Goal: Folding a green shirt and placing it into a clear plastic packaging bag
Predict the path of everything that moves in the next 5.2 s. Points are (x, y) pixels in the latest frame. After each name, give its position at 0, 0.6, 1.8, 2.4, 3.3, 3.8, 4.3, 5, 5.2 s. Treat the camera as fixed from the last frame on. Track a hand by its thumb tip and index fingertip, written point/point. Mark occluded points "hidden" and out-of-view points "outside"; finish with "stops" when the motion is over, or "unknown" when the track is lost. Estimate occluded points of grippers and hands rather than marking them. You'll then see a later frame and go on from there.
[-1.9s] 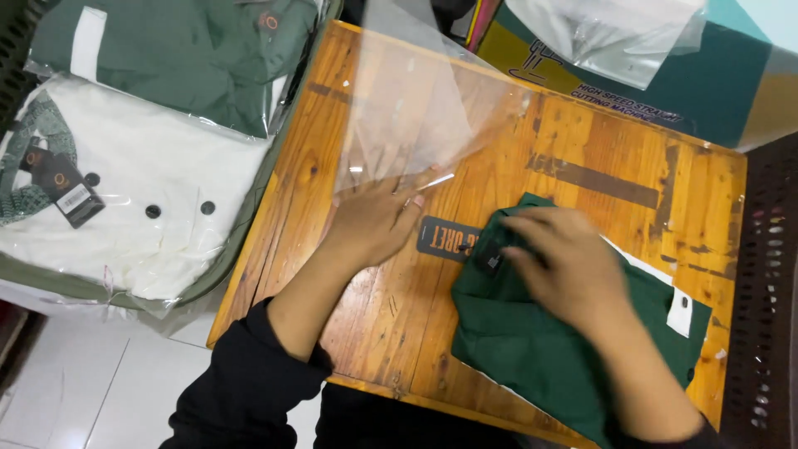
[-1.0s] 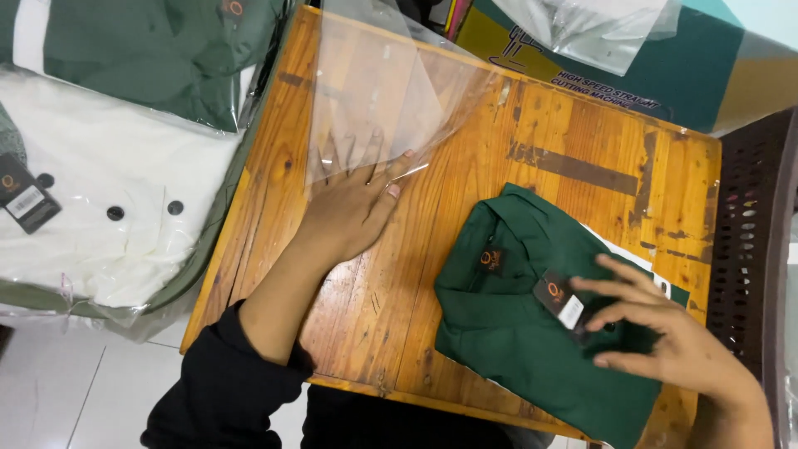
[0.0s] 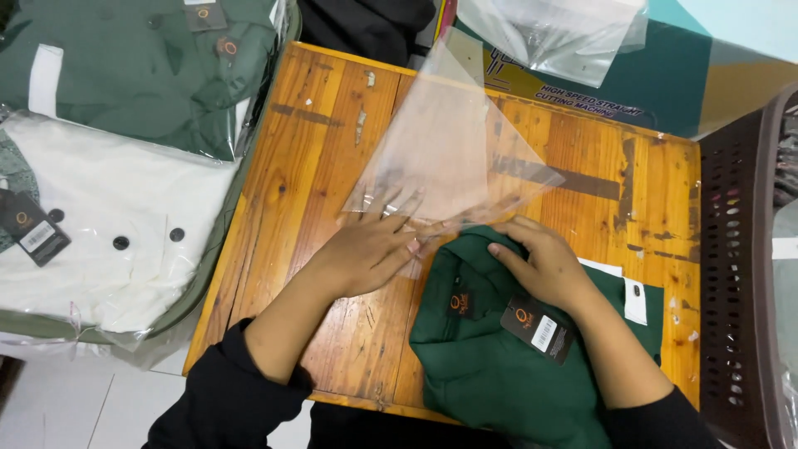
folded dark green shirt: (530, 337) (546, 292) (550, 277) (535, 271) (513, 271) (511, 254) (513, 256) (504, 263) (509, 262)
clear plastic packaging bag: (443, 156) (449, 158) (445, 162) (436, 166) (433, 163) (439, 147) (437, 147) (444, 141) (463, 148)
left hand: (423, 248)/(440, 236) (428, 278)/(449, 238) (420, 305)/(453, 226) (417, 296)/(453, 225) (422, 291)/(457, 232) (395, 253)/(443, 212) (398, 315)/(425, 211) (417, 266)/(439, 221) (421, 289)/(423, 230)
right hand: (491, 247)/(486, 236) (535, 194)/(580, 175) (472, 299)/(458, 278) (452, 281)/(453, 260) (425, 280)/(428, 265) (422, 268)/(441, 268) (404, 297)/(411, 247) (526, 192)/(518, 153) (543, 221)/(530, 185)

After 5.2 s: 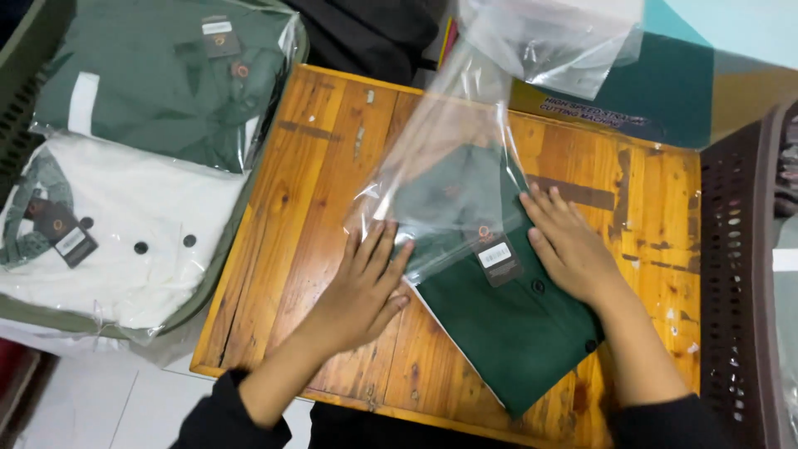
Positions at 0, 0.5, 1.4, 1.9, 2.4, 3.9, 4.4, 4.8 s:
folded dark green shirt: (496, 272) (490, 306) (494, 337) (492, 339) (493, 328) stops
clear plastic packaging bag: (449, 162) (543, 186) (566, 182) (568, 184) (543, 210) (516, 227) (509, 265) (508, 296)
left hand: (410, 296)/(411, 239) (426, 236)/(413, 203) (432, 205)/(418, 160) (447, 185)/(448, 170) (427, 211)/(413, 210) (414, 246)/(410, 248) (410, 264)/(409, 267) (411, 293)/(401, 300)
right hand: (532, 233)/(520, 197) (544, 304)/(559, 267) (524, 309)/(527, 268) (536, 297)/(526, 270) (408, 375)/(404, 333) (598, 279)/(595, 281) (602, 303)/(600, 284) (595, 352)/(587, 348)

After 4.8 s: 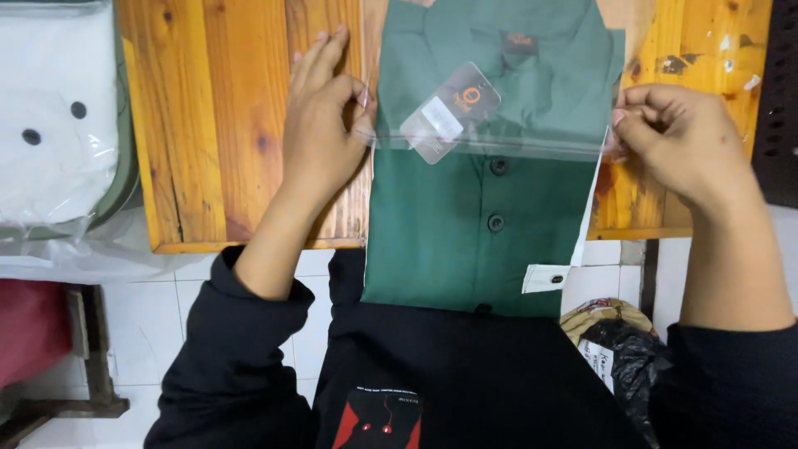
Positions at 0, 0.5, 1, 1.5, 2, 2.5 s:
folded dark green shirt: (486, 160) (486, 160) (480, 172) (482, 173) (488, 107) (488, 118)
clear plastic packaging bag: (496, 69) (493, 78) (488, 69) (491, 40) outside outside
left hand: (370, 100)/(360, 113) (361, 147)/(356, 158) (348, 205)/(345, 210) (355, 162)/(360, 163) (345, 63)/(349, 58) (337, 151)/(343, 112)
right hand: (618, 115)/(607, 115) (608, 163)/(603, 168) (598, 213)/(591, 217) (600, 171)/(590, 171) (611, 30)/(603, 38) (622, 132)/(599, 137)

